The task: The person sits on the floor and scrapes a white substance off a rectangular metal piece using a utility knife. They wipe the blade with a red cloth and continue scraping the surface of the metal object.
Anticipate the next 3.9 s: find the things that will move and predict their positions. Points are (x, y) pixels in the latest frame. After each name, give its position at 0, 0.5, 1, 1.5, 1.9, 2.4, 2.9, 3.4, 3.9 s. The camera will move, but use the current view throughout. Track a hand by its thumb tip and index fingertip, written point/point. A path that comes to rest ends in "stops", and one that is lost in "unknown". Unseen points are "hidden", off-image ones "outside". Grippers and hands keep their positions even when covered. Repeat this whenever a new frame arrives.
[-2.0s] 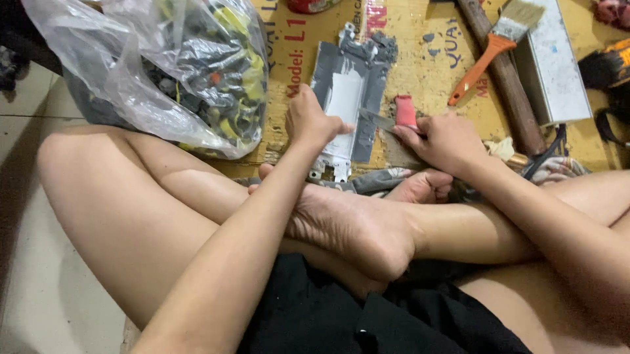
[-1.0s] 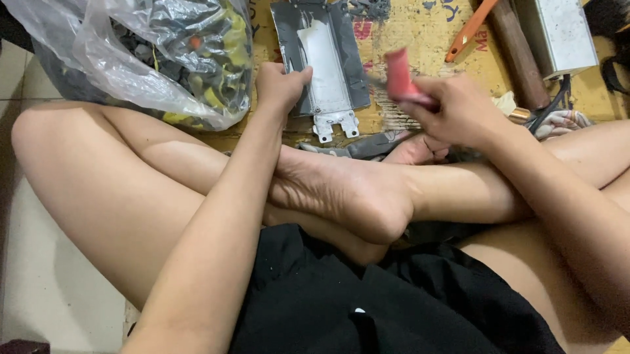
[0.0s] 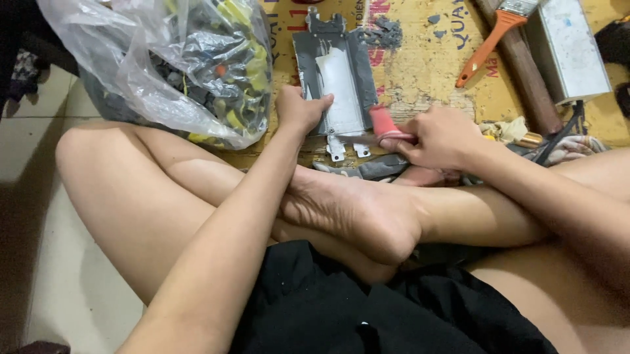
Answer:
knife with handle wrapped in red cloth: (390, 136) (413, 96) (428, 84) (409, 123) (401, 131) (399, 136) (398, 137) (396, 131) (394, 136)
left hand: (332, 99)/(314, 99) (321, 82)/(295, 73) (398, 58)/(381, 65) (353, 115)/(293, 67) (347, 121)/(291, 68) (349, 123)/(290, 67) (348, 122)/(290, 66) (349, 122)/(291, 67) (356, 133)/(295, 67)
right hand: (392, 146)/(409, 147) (411, 105)/(425, 114) (421, 91)/(422, 106) (407, 130)/(424, 136) (401, 140)/(429, 142) (399, 143)/(429, 146) (399, 144)/(427, 147) (398, 139)/(424, 144) (395, 144)/(422, 146)

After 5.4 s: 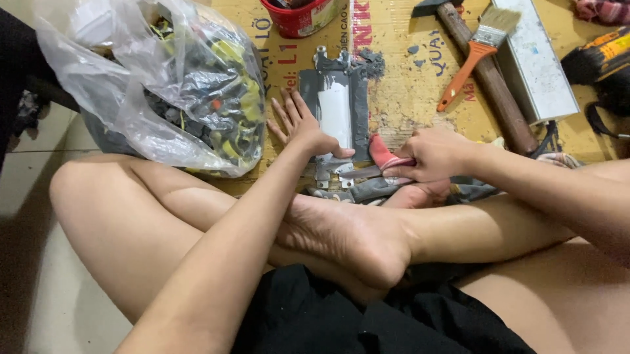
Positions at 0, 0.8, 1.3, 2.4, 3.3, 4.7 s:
rectangular grey and white metal piece: (334, 116) (333, 115) (333, 117) (342, 110) (315, 97) (316, 94)
knife with handle wrapped in red cloth: (389, 164) (390, 161) (390, 170) (421, 116) (389, 154) (390, 151)
left hand: (351, 154)/(291, 91) (350, 155)/(288, 93) (350, 156)/(290, 96) (351, 131)/(322, 122) (312, 102)/(300, 102) (311, 102)/(302, 101)
right hand: (392, 174)/(423, 167) (391, 172)/(422, 169) (390, 179)/(421, 172) (418, 137)/(435, 133) (387, 163)/(402, 157) (386, 158)/(418, 167)

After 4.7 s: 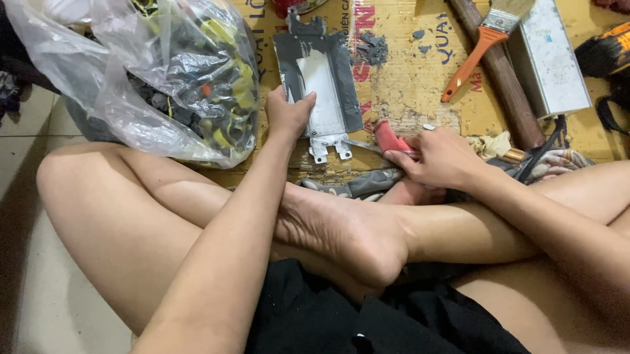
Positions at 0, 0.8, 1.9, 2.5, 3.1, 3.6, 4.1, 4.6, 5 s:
rectangular grey and white metal piece: (319, 87) (318, 87) (338, 98) (345, 99) (364, 115) (354, 108) (352, 116) (351, 121) (350, 121)
knife with handle wrapped in red cloth: (395, 148) (400, 144) (429, 112) (418, 128) (434, 124) (422, 153) (416, 152) (406, 153) (406, 157)
left hand: (314, 94)/(304, 93) (311, 95)/(301, 92) (350, 127)/(352, 154) (299, 78)/(276, 68) (311, 131)/(281, 104) (355, 151)/(314, 75) (352, 165)/(316, 89) (354, 168)/(325, 99) (354, 168)/(324, 98)
right hand: (390, 156)/(423, 166) (396, 151)/(424, 166) (416, 123)/(432, 115) (412, 141)/(430, 144) (436, 155)/(448, 140) (438, 165)/(446, 161) (436, 169)/(447, 156) (424, 170)/(434, 171) (425, 172)/(440, 176)

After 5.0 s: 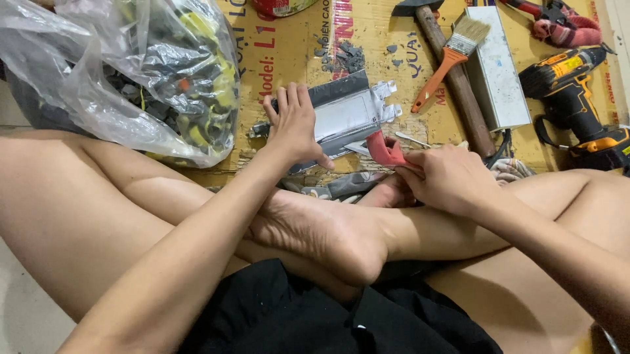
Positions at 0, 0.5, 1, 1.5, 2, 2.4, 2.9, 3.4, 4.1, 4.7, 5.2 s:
knife with handle wrapped in red cloth: (389, 157) (384, 154) (383, 154) (386, 149) (400, 154) (391, 148) (375, 150) (394, 154) (384, 144) (400, 154) (397, 154)
left hand: (334, 165)/(307, 93) (334, 167)/(308, 93) (334, 165)/(305, 92) (348, 144)/(337, 131) (284, 89)/(290, 47) (337, 159)/(307, 79) (340, 161)/(311, 82) (341, 161)/(311, 83) (340, 161)/(314, 86) (341, 161)/(311, 83) (345, 159)/(317, 85)
right hand: (407, 172)/(419, 177) (401, 173)/(403, 170) (406, 169)/(401, 151) (408, 171)/(408, 153) (416, 175)/(416, 166) (409, 168)/(405, 157) (391, 168)/(402, 175) (411, 175)/(411, 168) (397, 160)/(407, 170) (412, 170)/(425, 178) (407, 171)/(413, 176)

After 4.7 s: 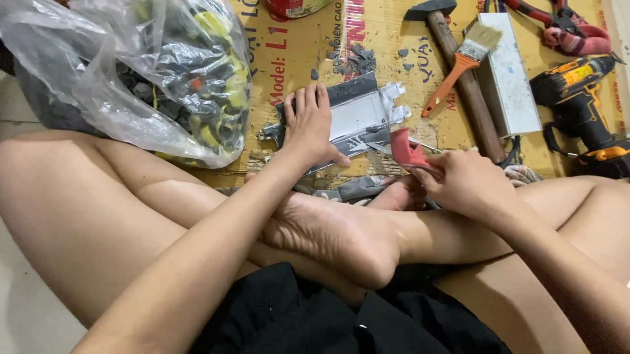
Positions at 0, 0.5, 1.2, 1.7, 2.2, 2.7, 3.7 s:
knife with handle wrapped in red cloth: (408, 158) (405, 158) (421, 155) (415, 153) (412, 159) (409, 152) (448, 106)
left hand: (348, 163)/(319, 84) (352, 162)/(325, 87) (351, 161)/(319, 85) (352, 164)/(326, 89) (352, 164)/(324, 88) (351, 164)/(324, 88) (349, 108)/(318, 79)
right hand: (421, 175)/(433, 183) (416, 176)/(421, 180) (431, 175)/(443, 182) (428, 171)/(437, 181) (422, 176)/(432, 187) (424, 171)/(433, 177) (454, 123)/(469, 121)

